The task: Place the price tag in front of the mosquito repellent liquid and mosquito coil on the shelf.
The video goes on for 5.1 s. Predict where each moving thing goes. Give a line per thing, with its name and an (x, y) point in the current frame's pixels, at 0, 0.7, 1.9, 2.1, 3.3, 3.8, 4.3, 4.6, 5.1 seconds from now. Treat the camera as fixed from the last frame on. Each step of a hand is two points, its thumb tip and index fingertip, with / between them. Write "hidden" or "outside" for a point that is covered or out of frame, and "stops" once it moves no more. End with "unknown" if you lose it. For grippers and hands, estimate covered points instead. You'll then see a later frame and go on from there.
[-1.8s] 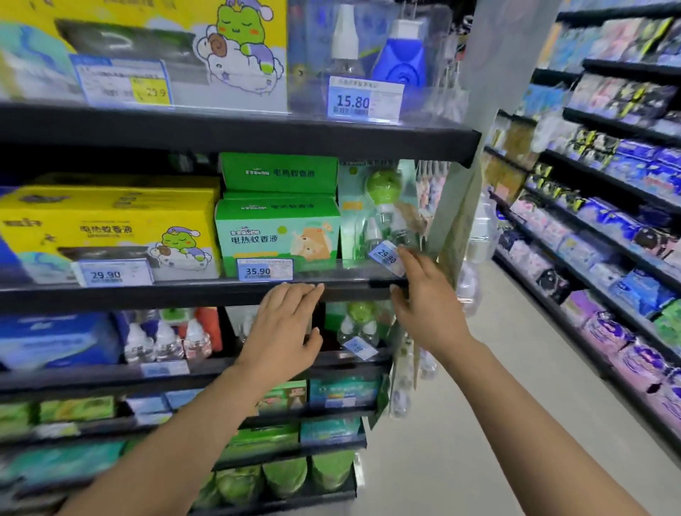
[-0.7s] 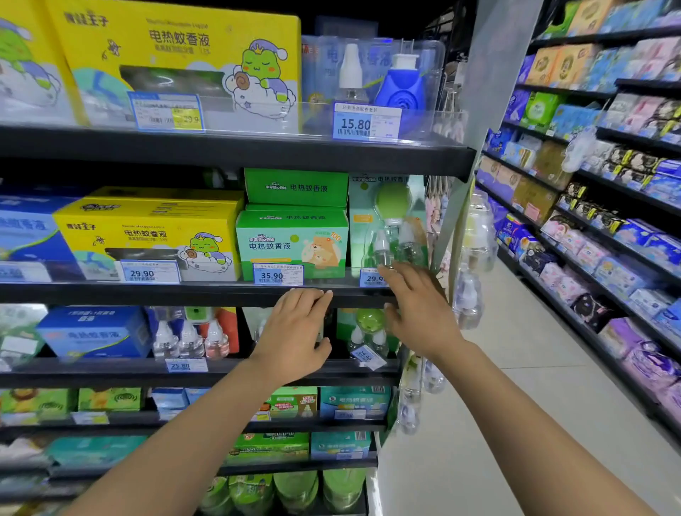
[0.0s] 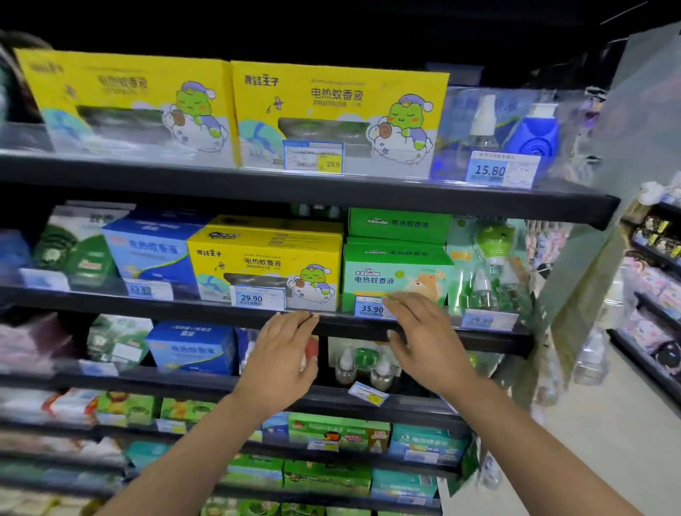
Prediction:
small blue and white price tag: (451, 398) (451, 398) (433, 402) (430, 404) (436, 404) (436, 404) hidden hidden hidden
white price tag with yellow patch and blue border: (368, 394) (368, 394) (368, 394) (368, 394) (352, 396) (361, 396) (361, 396) hidden hidden
left hand: (313, 357)/(312, 322) (341, 392)/(350, 358) (342, 438)/(341, 399) (344, 438)/(341, 396) (296, 445)/(293, 403) (217, 423)/(215, 396) outside outside outside
right hand: (393, 332)/(387, 301) (417, 371)/(411, 343) (450, 431)/(444, 397) (450, 436)/(442, 399) (370, 417)/(361, 385) (284, 402)/(274, 378) (111, 391)/(104, 372) (21, 382)/(9, 363) outside

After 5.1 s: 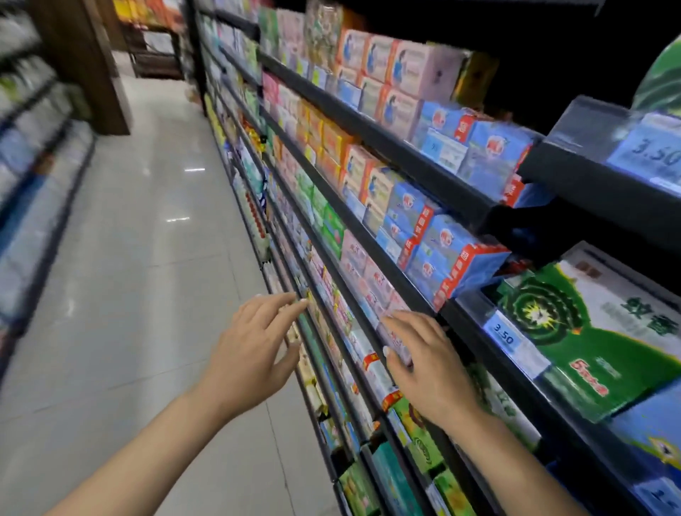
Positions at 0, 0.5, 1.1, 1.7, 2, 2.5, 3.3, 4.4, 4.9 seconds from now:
pale blue and white price tag: hidden hidden (309, 210) (309, 210) (309, 210) (309, 210) (310, 217) (316, 227) (316, 227)
left hand: (299, 339)/(301, 305) (220, 280)/(223, 254) (168, 191)/(179, 176) (230, 158)/(239, 150) (257, 174)/(269, 169) (276, 190)/(291, 188) (278, 204)/(297, 199) (238, 150)/(246, 148) (201, 115)/(209, 111)
right hand: (390, 347)/(382, 318) (305, 277)/(298, 256) (237, 195)/(234, 178) (276, 175)/(279, 167) (288, 194)/(294, 186) (298, 208)/(312, 203) (292, 218)/(306, 213) (257, 149)/(262, 148) (226, 122)/(230, 117)

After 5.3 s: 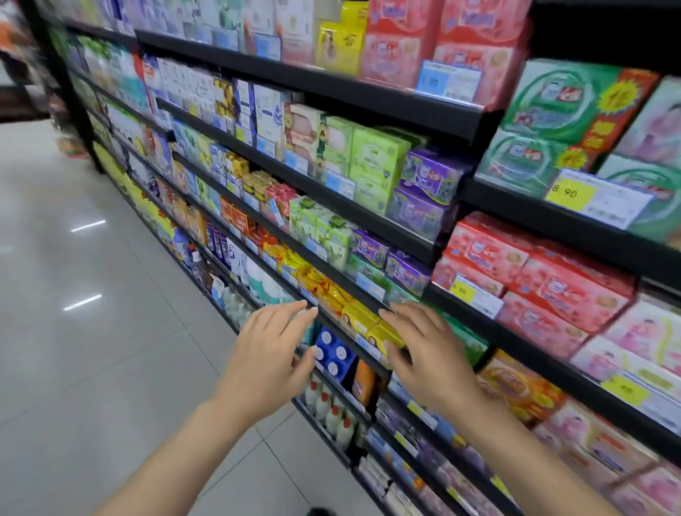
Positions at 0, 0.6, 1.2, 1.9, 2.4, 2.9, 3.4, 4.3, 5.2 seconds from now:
left hand: (315, 347)/(313, 315) (282, 267)/(283, 249) (247, 236)/(257, 225) (240, 228)/(251, 221) (238, 220)/(249, 215) (232, 223)/(248, 218) (230, 226)/(247, 220) (190, 169)/(199, 166) (177, 178)/(189, 173)
right hand: (388, 341)/(383, 313) (334, 260)/(330, 247) (304, 260)/(310, 250) (290, 238)/(297, 234) (264, 218)/(279, 213) (255, 215)/(271, 210) (257, 230)/(269, 214) (219, 175)/(227, 170) (197, 171)/(207, 164)

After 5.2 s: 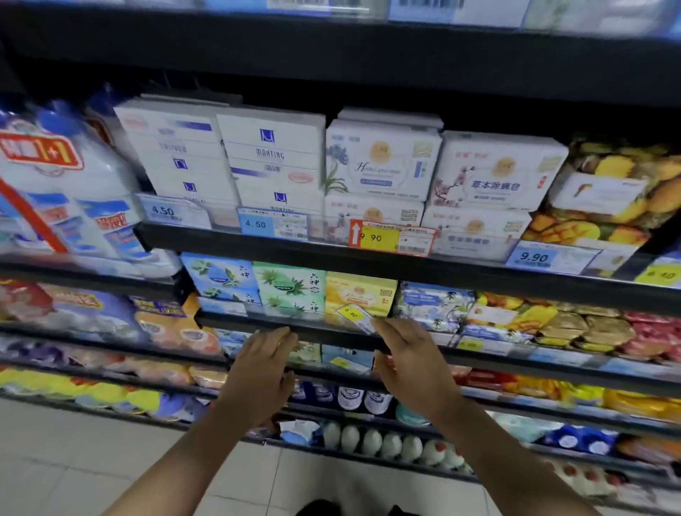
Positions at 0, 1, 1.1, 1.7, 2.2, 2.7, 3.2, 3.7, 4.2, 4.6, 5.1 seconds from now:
yellow and white 6.80 price tag: (358, 318) (343, 324) (342, 324) (349, 323) stops
left hand: (287, 375)/(290, 342) (287, 382)/(290, 334) (286, 385)/(290, 335) (275, 376)/(279, 342) (282, 424)/(277, 384) (251, 391)/(261, 349) (263, 397)/(281, 361) (267, 414)/(276, 386) (284, 403)/(287, 376) (294, 392)/(292, 371) (298, 393)/(297, 367)
right hand: (379, 350)/(376, 320) (363, 328)/(355, 319) (361, 325)/(353, 319) (371, 350)/(363, 332) (397, 382)/(386, 364) (360, 382)/(357, 366) (367, 406)/(365, 385) (374, 421)/(372, 402) (361, 385)/(362, 367) (361, 369)/(357, 363) (351, 369)/(348, 363)

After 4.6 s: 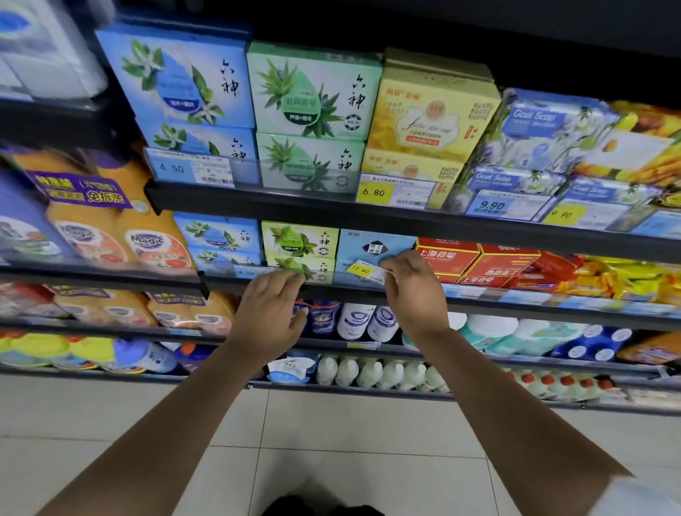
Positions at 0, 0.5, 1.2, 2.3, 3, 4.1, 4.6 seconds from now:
small yellow and white price tag: (369, 272) (357, 278) (357, 280) (359, 281) (359, 281) (359, 281) hidden
left hand: (304, 307)/(296, 285) (308, 309)/(302, 281) (327, 311)/(324, 287) outside/(629, 327) outside (670, 355)/(650, 317) (641, 353)/(643, 313)
right hand: (391, 274)/(384, 267) (377, 276)/(371, 269) (389, 310)/(381, 280) outside outside outside outside/(670, 334)

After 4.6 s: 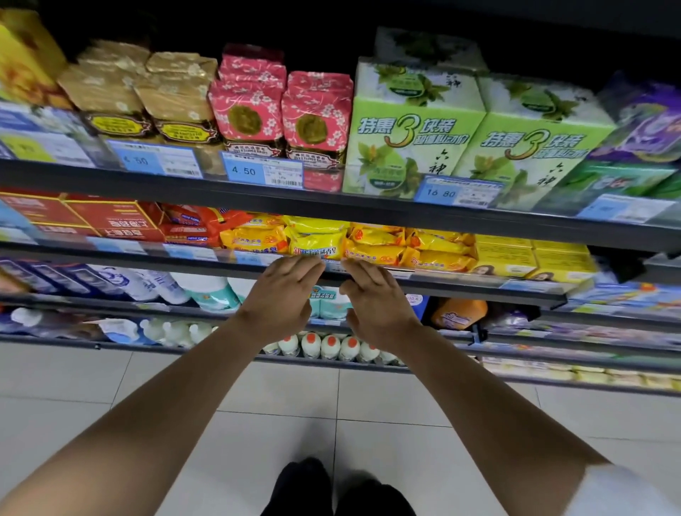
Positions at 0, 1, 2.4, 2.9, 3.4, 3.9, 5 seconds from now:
left hand: (298, 312)/(313, 271) outside outside outside outside outside outside
right hand: (354, 321)/(347, 293) outside outside outside outside outside outside

